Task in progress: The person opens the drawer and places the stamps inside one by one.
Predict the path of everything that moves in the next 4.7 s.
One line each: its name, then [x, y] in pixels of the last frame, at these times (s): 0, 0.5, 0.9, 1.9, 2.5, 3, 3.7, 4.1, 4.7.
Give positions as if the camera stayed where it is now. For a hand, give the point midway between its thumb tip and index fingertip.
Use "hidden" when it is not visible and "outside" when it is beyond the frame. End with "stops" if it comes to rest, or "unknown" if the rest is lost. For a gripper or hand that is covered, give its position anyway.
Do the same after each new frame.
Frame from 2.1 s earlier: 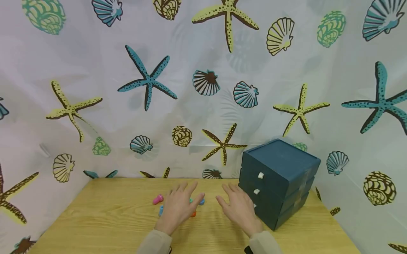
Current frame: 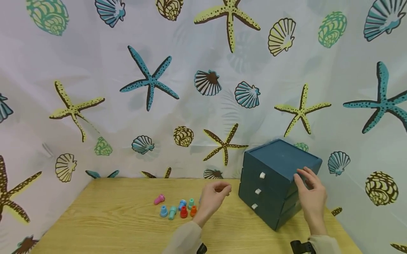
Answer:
left hand: [218, 180] [226, 176] [232, 176] [245, 172] [247, 171] [246, 170] [244, 171] [241, 173] [236, 175]

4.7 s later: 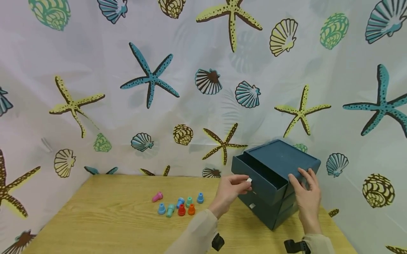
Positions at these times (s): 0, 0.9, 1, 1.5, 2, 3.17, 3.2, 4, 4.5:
left hand: [234, 174] [228, 176] [227, 176] [225, 176] [222, 177] [220, 178] [220, 178] [203, 180] [188, 181]

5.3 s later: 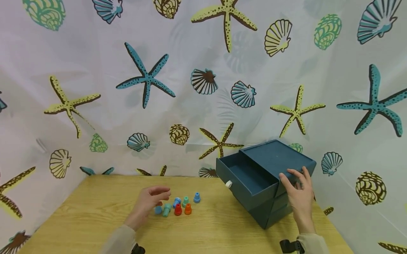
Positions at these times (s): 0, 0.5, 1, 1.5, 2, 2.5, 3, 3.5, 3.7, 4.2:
light blue stamp: [158, 210] [158, 210] [158, 210] [158, 210] [158, 210] [159, 209] [158, 209] [160, 204] [160, 199] [165, 191]
left hand: [163, 183] [154, 187] [150, 191] [153, 195] [155, 196] [155, 197] [156, 197] [156, 192] [157, 188] [161, 181]

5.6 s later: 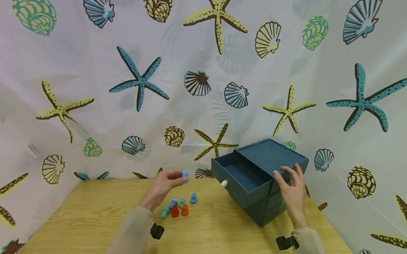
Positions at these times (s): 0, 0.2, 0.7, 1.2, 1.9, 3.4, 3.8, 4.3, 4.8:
light blue stamp: [185, 176] [188, 175] [197, 169] [204, 162] [213, 151] [230, 158] [231, 159] [232, 160] [228, 162]
left hand: [179, 171] [182, 169] [190, 163] [196, 157] [204, 147] [219, 152] [220, 154] [219, 154] [218, 152]

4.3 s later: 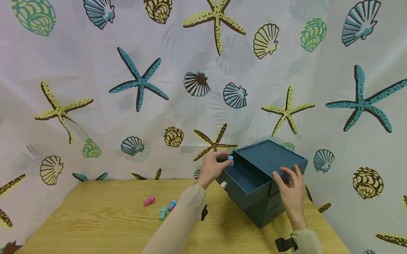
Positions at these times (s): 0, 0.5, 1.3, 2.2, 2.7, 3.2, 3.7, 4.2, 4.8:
light blue stamp: [231, 160] [227, 162] [221, 166] stops
left hand: [219, 154] [217, 152] [203, 148] [191, 160] [182, 168] [174, 173] [169, 178] [160, 184] [150, 184]

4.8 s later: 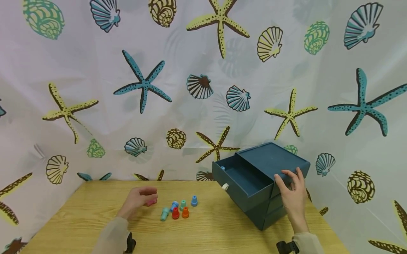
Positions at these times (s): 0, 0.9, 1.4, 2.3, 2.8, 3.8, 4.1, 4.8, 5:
pink stamp: [151, 201] [151, 201] [153, 199] [155, 191] [156, 184] [173, 175] [181, 171] [196, 162] [200, 160]
left hand: [152, 185] [151, 188] [152, 190] [153, 181] [154, 175] [174, 168] [179, 167] [193, 160] [195, 158]

